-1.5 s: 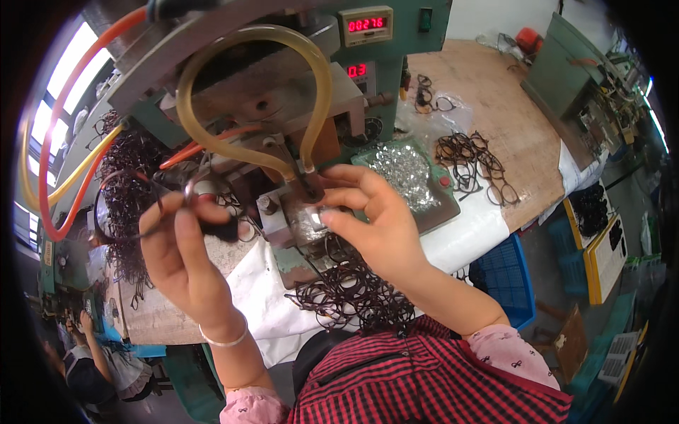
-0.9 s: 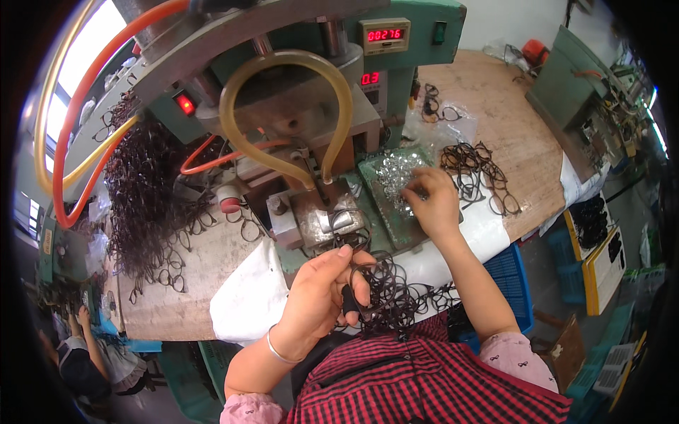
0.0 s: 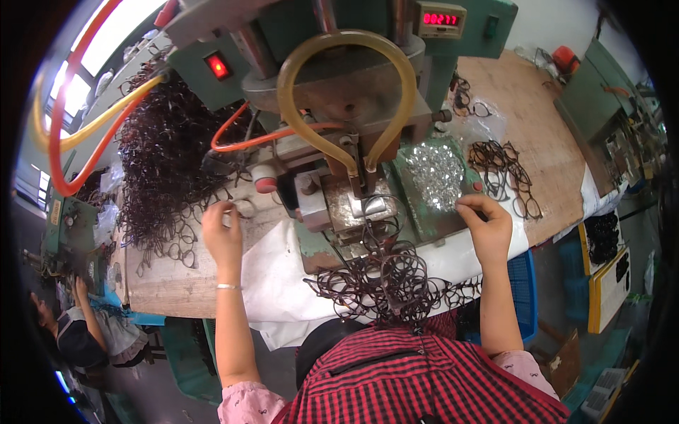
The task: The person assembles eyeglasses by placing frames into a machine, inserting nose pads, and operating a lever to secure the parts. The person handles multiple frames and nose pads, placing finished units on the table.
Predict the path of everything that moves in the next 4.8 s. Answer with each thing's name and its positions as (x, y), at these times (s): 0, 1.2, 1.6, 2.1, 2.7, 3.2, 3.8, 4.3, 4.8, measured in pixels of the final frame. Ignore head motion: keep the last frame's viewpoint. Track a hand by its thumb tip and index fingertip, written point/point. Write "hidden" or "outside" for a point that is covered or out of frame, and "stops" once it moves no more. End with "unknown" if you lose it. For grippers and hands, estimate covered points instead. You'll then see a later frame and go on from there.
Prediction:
dark eyeglass frame: (233, 206) (385, 248) (394, 253) (394, 253) (394, 253) hidden hidden hidden hidden
dark eyeglass frame: hidden hidden (244, 201) (252, 205) (227, 214) (334, 223) (400, 247) (383, 242) (383, 242)
left hand: (235, 208)/(232, 208) (378, 261)/(383, 263) (303, 251)/(301, 244) (248, 203)/(252, 195) (221, 226)/(218, 220) (337, 256)/(334, 256) (386, 264)/(388, 261) (248, 172)/(240, 169) (183, 209)/(185, 201)
right hand: (456, 207)/(456, 202) (435, 185)/(439, 178) (456, 185)/(457, 181) (456, 201)/(458, 194) (373, 190)/(385, 161) (430, 194)/(433, 180) (453, 173)/(452, 168) (435, 184)/(434, 177) (386, 188)/(392, 161)

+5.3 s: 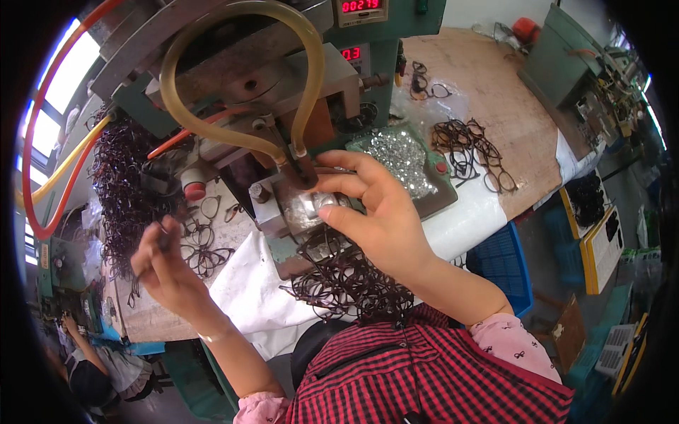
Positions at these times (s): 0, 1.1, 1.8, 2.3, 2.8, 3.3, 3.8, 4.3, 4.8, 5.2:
dark eyeglass frame: (156, 252) (350, 251) (350, 251) hidden hidden hidden hidden hidden hidden hidden
small heap of dark eyeglass frames: (348, 284) (391, 286) (388, 303) stops
dark eyeglass frame: hidden (231, 221) (223, 215) (200, 277) (211, 234) (368, 246) (360, 246) (360, 246) hidden hidden
dark eyeglass frame: hidden hidden hidden hidden hidden (201, 223) (201, 223) (201, 219) (188, 244) (170, 194)
left hand: (156, 248)/(164, 244) (377, 326)/(345, 285) (228, 203)/(221, 211) (191, 294)/(182, 285) (220, 243)/(214, 234) (346, 265)/(351, 262) (178, 214)/(176, 207) (198, 215)/(197, 216) (180, 248)/(169, 241) (181, 203)/(170, 193)
right hand: (325, 206)/(325, 160) (407, 167)/(406, 160) (333, 182)/(334, 164) (315, 197)/(321, 159) (330, 204)/(317, 192) (408, 169)/(409, 164) (392, 165)/(392, 157) (413, 183)/(411, 176) (317, 196)/(331, 140) (317, 195)/(330, 157)

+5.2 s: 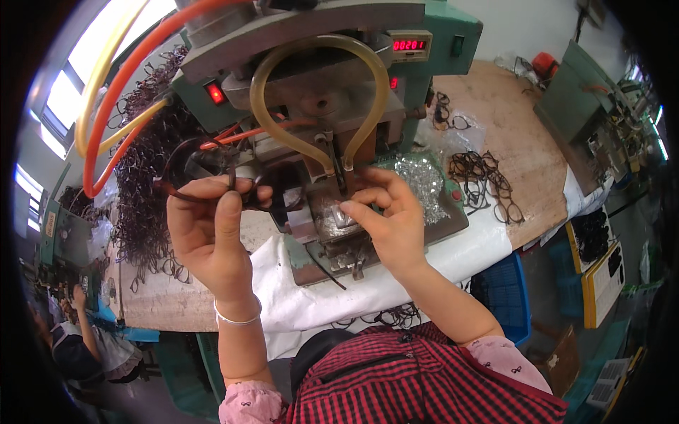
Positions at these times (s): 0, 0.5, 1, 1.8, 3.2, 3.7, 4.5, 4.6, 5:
dark eyeglass frame: (212, 184) (241, 226) (379, 256) (395, 248) hidden hidden hidden hidden hidden
tangled bunch of dark eyeglass frames: (212, 255) (212, 255) (212, 255) (215, 255) (337, 278) (197, 206) (346, 258) (346, 257) (368, 262)
left hand: (228, 193)/(218, 183) (259, 237)/(249, 229) (364, 266)/(369, 266) (200, 242)/(205, 234) (352, 293)/(347, 264) (215, 216)/(201, 213) (361, 257)/(355, 276) (361, 269)/(362, 272) (376, 273)/(364, 255)
right hand: (346, 207)/(361, 174) (375, 236)/(379, 188) (421, 193)/(424, 190) (409, 187)/(409, 181) (420, 200)/(421, 190) (342, 211)/(345, 201) (427, 189)/(428, 183) (427, 192)/(427, 186) (413, 190)/(411, 182)

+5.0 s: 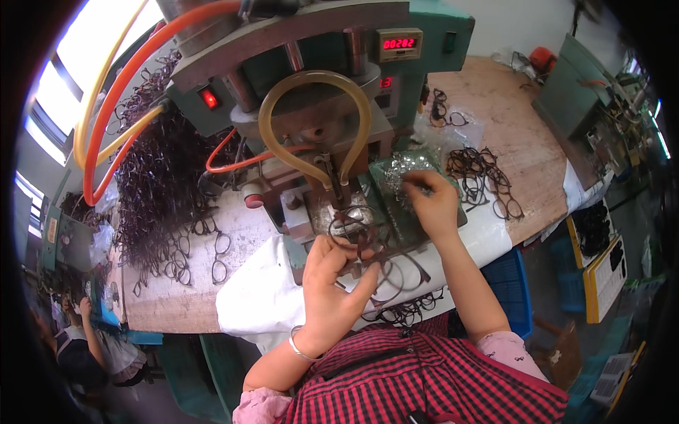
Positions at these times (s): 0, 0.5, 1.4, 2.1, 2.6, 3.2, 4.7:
tangled bunch of dark eyeglass frames: (366, 260) (378, 277) (360, 284) (341, 292) (370, 264) (369, 248) (365, 259)
left hand: (374, 270)/(361, 253) (373, 286)/(378, 271) (350, 274)/(362, 277) (332, 299)/(336, 304) (356, 244)/(369, 252) (323, 261)/(324, 243) (351, 268)/(359, 266)
right hand: (410, 187)/(409, 179) (385, 205)/(383, 190) (373, 211)/(372, 183) (393, 201)/(390, 189) (425, 185)/(425, 181) (421, 190)/(419, 184) (418, 198)/(420, 192)

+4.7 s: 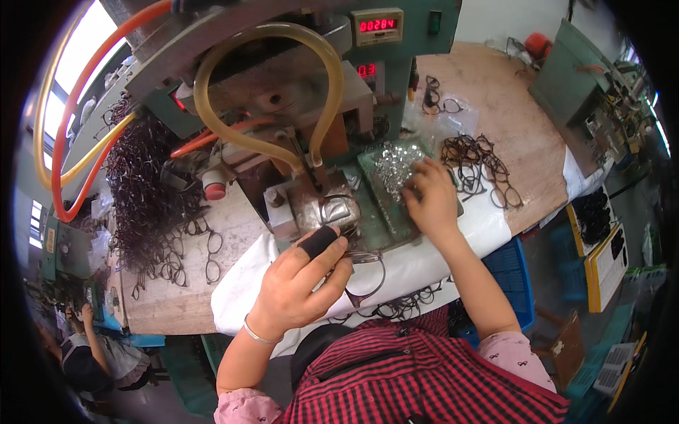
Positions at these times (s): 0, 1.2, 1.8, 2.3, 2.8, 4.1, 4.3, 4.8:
dark eyeglass frame: (213, 257) (213, 257) (209, 254) (245, 231) (202, 180) (359, 254) stops
dark eyeglass frame: hidden hidden hidden hidden hidden hidden (177, 268) (200, 248)
left hand: (338, 266)/(346, 263) (195, 240)/(183, 250) (188, 236)/(195, 242) (250, 249)/(249, 243) (184, 196)/(181, 189) (199, 267)/(194, 252) (170, 247)/(158, 241) (198, 248)/(196, 250)
right hand: (411, 189)/(413, 183) (398, 156)/(388, 108) (392, 147)/(385, 127) (341, 199)/(351, 180) (329, 202)/(338, 171) (415, 179)/(413, 172) (430, 192)/(428, 184) (345, 196)/(352, 164)

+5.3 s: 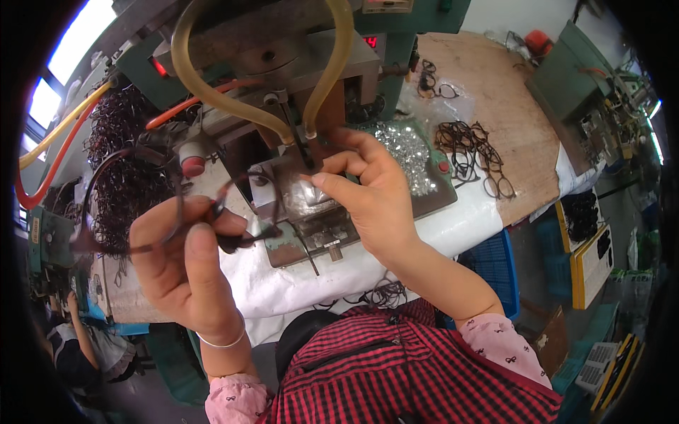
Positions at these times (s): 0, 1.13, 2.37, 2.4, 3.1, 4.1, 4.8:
dark eyeglass frame: (182, 204) (365, 238) (353, 240) (353, 240) hidden hidden hidden
dark eyeglass frame: hidden hidden (188, 204) (185, 211) (368, 236) (353, 240) hidden
dark eyeglass frame: hidden hidden (209, 210) (209, 210) (209, 210) (209, 210) (159, 209)
left hand: (197, 226)/(181, 199) (344, 243)/(363, 247) (190, 216)/(189, 210) (185, 217)/(182, 209) (348, 249)/(344, 254) (214, 218)/(205, 217) (159, 212)/(151, 199)
right hand: (320, 179)/(333, 140) (419, 165)/(418, 157) (335, 180)/(351, 135) (332, 181)/(348, 135) (411, 171)/(415, 165) (414, 179)/(414, 173) (322, 179)/(332, 148)

